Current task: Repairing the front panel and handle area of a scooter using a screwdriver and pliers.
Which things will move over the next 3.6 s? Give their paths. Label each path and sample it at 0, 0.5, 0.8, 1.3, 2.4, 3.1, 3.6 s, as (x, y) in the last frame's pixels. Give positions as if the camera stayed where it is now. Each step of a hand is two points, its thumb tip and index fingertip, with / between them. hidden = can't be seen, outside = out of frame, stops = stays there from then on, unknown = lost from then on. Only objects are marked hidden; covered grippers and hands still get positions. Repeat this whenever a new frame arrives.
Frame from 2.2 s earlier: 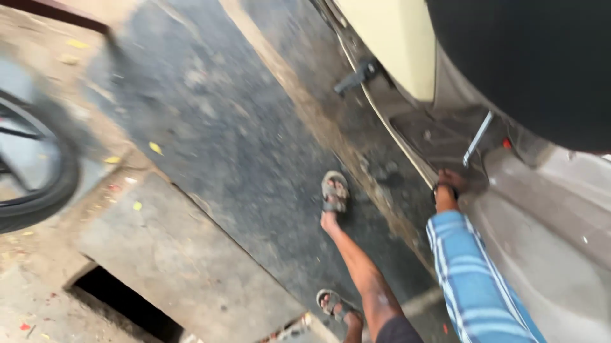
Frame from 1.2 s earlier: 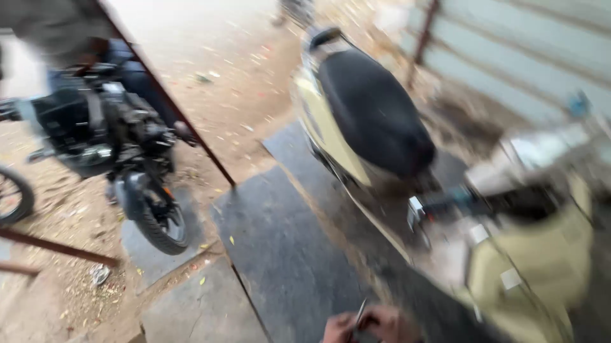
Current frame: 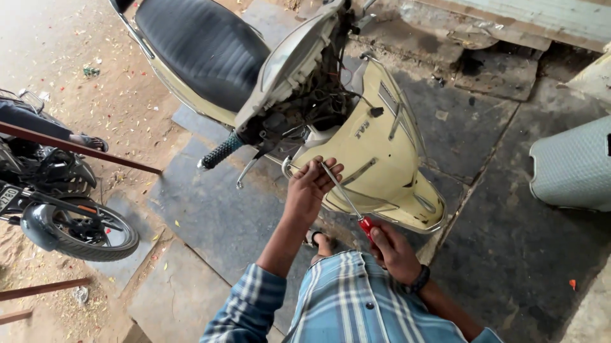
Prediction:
red-handled screwdriver: (359, 216) (362, 216) (362, 211) (357, 191) (336, 145) (326, 134) (329, 139)
left hand: (311, 163)/(322, 160) (310, 162)/(321, 159) (309, 162)/(318, 159) (306, 145)/(313, 147) (312, 115)/(307, 115) (312, 112)/(293, 104) (320, 124)/(291, 112)
right hand: (376, 233)/(364, 225) (377, 231)/(368, 224) (375, 231)/(379, 217) (372, 206)/(364, 208) (346, 155)/(344, 157) (335, 139)/(339, 153) (332, 142)/(333, 152)

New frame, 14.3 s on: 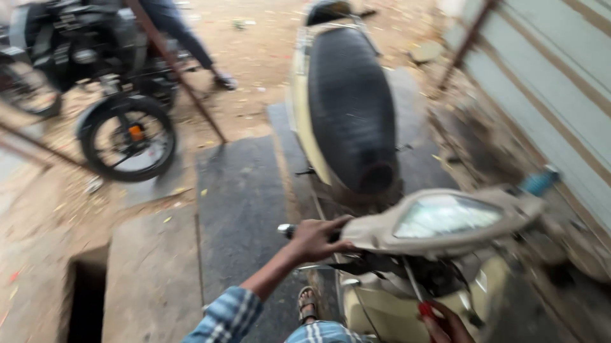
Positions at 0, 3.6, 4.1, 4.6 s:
left hand: (352, 247)/(350, 216) (325, 239)/(322, 232) (322, 256)/(329, 238) (386, 193)/(391, 201)

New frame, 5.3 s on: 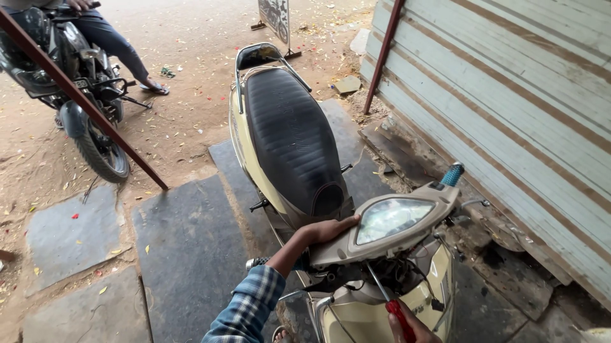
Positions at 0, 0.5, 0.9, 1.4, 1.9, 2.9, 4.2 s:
left hand: (357, 216)/(349, 237) (358, 217)/(347, 239) (358, 217)/(348, 240) (356, 216)/(344, 238) stops
right hand: (395, 313)/(397, 301) (393, 312)/(395, 302) (403, 310)/(394, 308) (400, 312)/(408, 301) (394, 307)/(395, 293) (393, 324)/(401, 308) (396, 325)/(403, 309)

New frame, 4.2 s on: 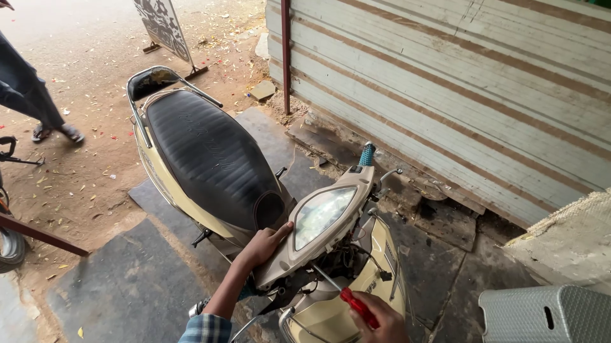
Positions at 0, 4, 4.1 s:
left hand: (290, 223)/(283, 247) (276, 236)/(277, 239) (276, 236)/(276, 238)

